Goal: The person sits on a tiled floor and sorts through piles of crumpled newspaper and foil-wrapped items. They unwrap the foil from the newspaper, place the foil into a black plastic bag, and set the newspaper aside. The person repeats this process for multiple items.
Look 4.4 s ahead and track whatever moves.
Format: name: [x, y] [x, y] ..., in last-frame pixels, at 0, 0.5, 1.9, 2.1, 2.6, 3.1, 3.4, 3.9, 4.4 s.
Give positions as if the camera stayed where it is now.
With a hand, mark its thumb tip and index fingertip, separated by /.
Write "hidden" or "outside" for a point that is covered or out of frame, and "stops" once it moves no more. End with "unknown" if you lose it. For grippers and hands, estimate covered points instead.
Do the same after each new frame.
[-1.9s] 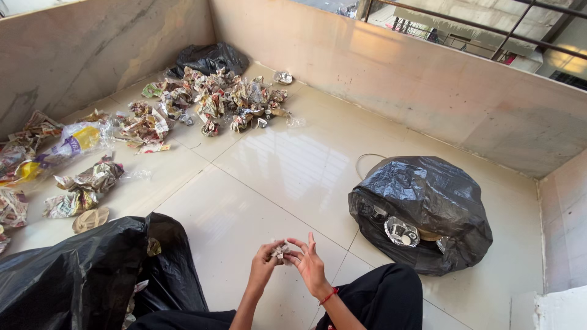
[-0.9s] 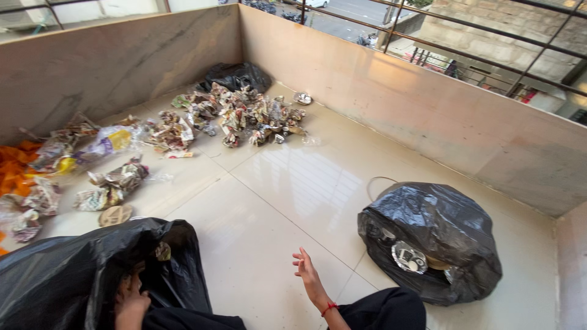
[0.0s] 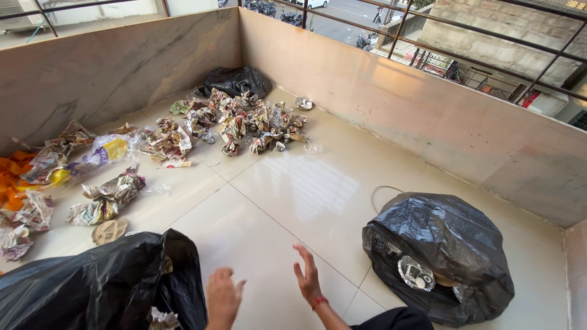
foil-lined paper bowl: hidden hidden hidden hidden [326, 279] [333, 300] [333, 300] [322, 289] [324, 298]
newspaper sheet with red print: hidden hidden hidden hidden hidden [342, 328] [334, 304] [353, 243] [353, 243]
bunch of crumpled newspaper and foil: [273, 128] [273, 128] [338, 164] [323, 177] [318, 250] [331, 263] stops
left hand: [245, 280]/[231, 271] [261, 225]/[247, 209] [321, 187]/[310, 157] [310, 200]/[299, 175] [305, 267]/[299, 249] outside/[293, 326] [301, 294]/[291, 281] [302, 284]/[292, 265] [295, 285]/[296, 268]
right hand: [295, 261]/[296, 246] [303, 263]/[312, 241] [340, 135]/[340, 132] [318, 169]/[329, 165] [315, 246]/[315, 237] [363, 305]/[364, 289] [350, 291]/[335, 283] [336, 283]/[335, 274] [314, 308]/[310, 300]

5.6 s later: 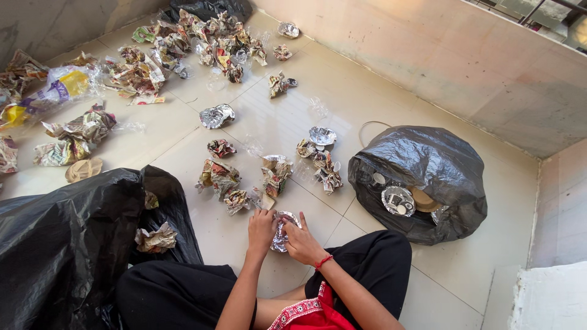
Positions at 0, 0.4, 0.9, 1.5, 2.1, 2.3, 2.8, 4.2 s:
foil-lined paper bowl: [284, 230] [281, 227] [286, 226] [295, 219] [294, 206] [291, 205] [293, 190] [296, 208]
left hand: [279, 219]/[275, 213] [275, 218]/[275, 204] [278, 216]/[276, 209] [277, 217]/[274, 215] [273, 213]/[274, 201] [270, 214]/[274, 209] [277, 217]/[268, 210] [277, 214]/[277, 213]
right hand: [288, 242]/[284, 231] [287, 242]/[283, 228] [288, 239]/[286, 227] [287, 236]/[285, 225] [284, 234]/[288, 224] [283, 234]/[287, 223] [283, 231]/[287, 223] [281, 236]/[285, 224]

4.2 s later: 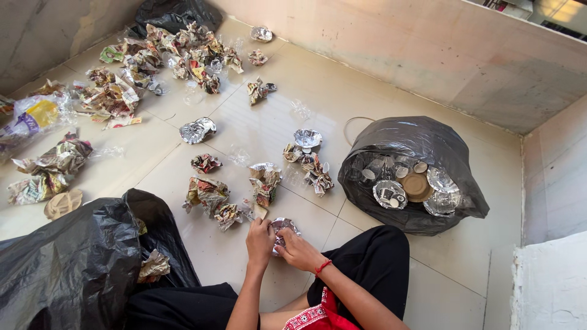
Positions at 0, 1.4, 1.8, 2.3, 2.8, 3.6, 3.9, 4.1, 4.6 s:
left hand: [271, 224]/[270, 223] [275, 223]/[273, 214] [273, 223]/[272, 220] [274, 223]/[274, 221] [270, 225]/[271, 214] [269, 223]/[268, 220] [273, 226]/[272, 213] [272, 225]/[272, 220] [264, 226]/[258, 224]
right hand: [277, 247]/[280, 235] [275, 254]/[278, 245] [274, 255]/[277, 245] [272, 254]/[278, 244] [271, 251]/[278, 241] [273, 244]/[278, 239] [271, 249]/[278, 244] [270, 251]/[277, 247] [274, 243]/[279, 241]

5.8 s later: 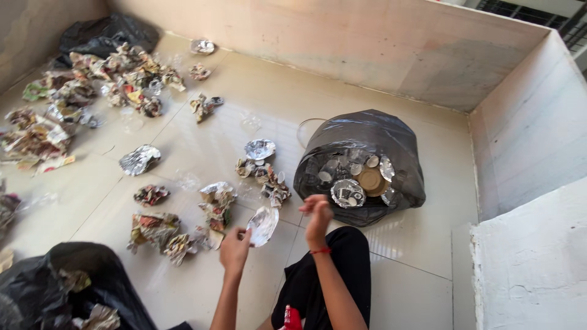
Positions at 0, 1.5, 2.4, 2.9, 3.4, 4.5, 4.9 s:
foil-lined paper bowl: [262, 225] [354, 202] stops
newspaper sheet with red print: [276, 192] [273, 185] [275, 183] [275, 199] [246, 232] [243, 260] [239, 263]
left hand: [250, 229]/[247, 233] [275, 201]/[266, 191] [277, 202]/[268, 184] [268, 206]/[266, 201] [214, 254]/[215, 254] [236, 272]/[223, 265] [235, 277]/[216, 261]
right hand: [325, 201]/[307, 202] [328, 194]/[310, 190] [298, 192]/[295, 183] [294, 190]/[289, 179] [285, 199]/[276, 189] [243, 254]/[245, 231] [248, 243]/[258, 220]

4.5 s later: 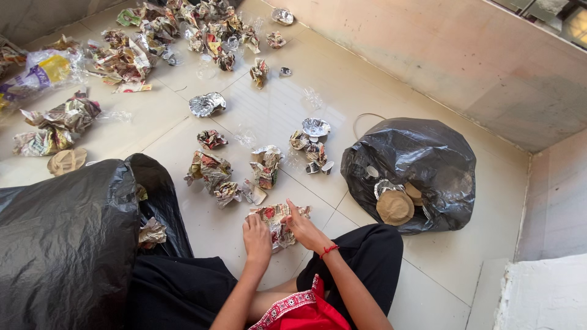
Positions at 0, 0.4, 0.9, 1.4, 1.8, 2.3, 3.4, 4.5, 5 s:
left hand: [269, 234]/[259, 224] [265, 239]/[253, 219] [268, 238]/[267, 218] [270, 242]/[267, 216] [277, 244]/[273, 218] [268, 249]/[262, 219] [274, 257]/[259, 218] [275, 259]/[263, 213] [274, 258]/[264, 214]
right hand: [287, 218]/[289, 200] [290, 211]/[301, 194] [269, 227]/[280, 204] [265, 229]/[271, 204] [276, 215]/[288, 197] [306, 203]/[317, 193] [306, 194]/[310, 178] [308, 216]/[316, 201] [274, 235]/[280, 212]

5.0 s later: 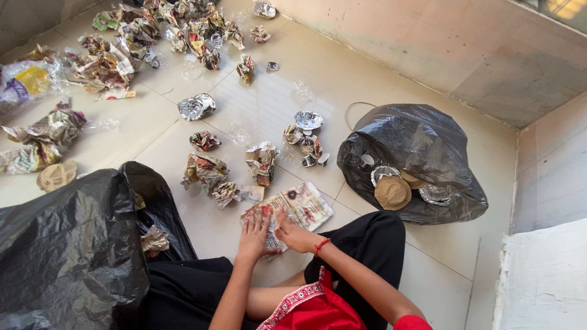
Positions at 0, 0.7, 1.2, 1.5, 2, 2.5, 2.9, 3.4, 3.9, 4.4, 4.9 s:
newspaper sheet with red print: [289, 215] [279, 225] [264, 229] [268, 224] [263, 225] [271, 219] [274, 212] [278, 221] [156, 233] hidden hidden
left hand: [281, 254]/[267, 211] [262, 267]/[237, 223] [278, 236]/[264, 206] [275, 230]/[273, 217] [254, 219]/[252, 214] [262, 227]/[263, 218] [281, 227]/[275, 218] [277, 230]/[275, 225] [155, 232]/[143, 227] [124, 237]/[96, 228] [213, 222]/[205, 217]
right hand: [279, 232]/[283, 208] [299, 205]/[311, 183] [305, 201]/[309, 196] [310, 197]/[301, 197] [314, 196]/[285, 201] [319, 196]/[297, 190] [316, 200]/[300, 187] [311, 205]/[297, 189] [309, 200]/[298, 191] [296, 206]/[286, 199] [299, 203]/[284, 198]

